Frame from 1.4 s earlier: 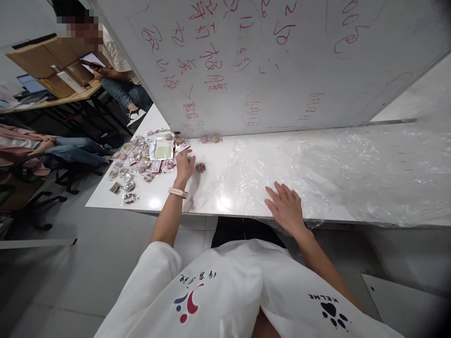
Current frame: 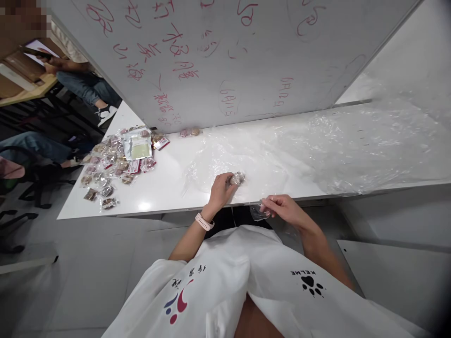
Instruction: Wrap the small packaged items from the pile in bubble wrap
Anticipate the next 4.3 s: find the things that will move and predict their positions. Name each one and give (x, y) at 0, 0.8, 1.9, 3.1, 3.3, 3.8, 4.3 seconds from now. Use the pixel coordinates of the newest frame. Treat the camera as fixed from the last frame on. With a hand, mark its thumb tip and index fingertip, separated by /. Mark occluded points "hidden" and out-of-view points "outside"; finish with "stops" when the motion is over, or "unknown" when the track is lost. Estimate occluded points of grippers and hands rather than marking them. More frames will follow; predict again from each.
clear plastic wrap sheet: (231, 165) (228, 165) (235, 166) (240, 166) (242, 167) (240, 168) (236, 170)
small clear snack packets: (237, 178) (237, 179) (238, 185) (239, 183) (242, 185) (236, 188) (234, 189)
left hand: (236, 185)/(234, 175) (237, 192)/(233, 175) (232, 188)/(231, 183) (240, 188)/(239, 174) (239, 190)/(243, 178) (238, 189)/(237, 180) (229, 193)/(232, 183)
right hand: (262, 198)/(262, 209) (235, 167)/(227, 167) (241, 190)/(240, 184) (238, 193)/(229, 186) (266, 197)/(261, 193) (237, 194)/(233, 183) (237, 194)/(231, 186)

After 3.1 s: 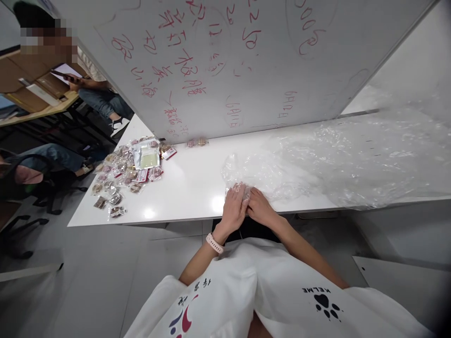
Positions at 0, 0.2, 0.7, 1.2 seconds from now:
left hand: (247, 200)/(246, 185) (245, 201)/(249, 189) (245, 200)/(244, 191) (235, 204)/(239, 194)
right hand: (245, 204)/(236, 196) (274, 210)/(269, 205) (243, 206)/(239, 194) (244, 205)/(237, 197)

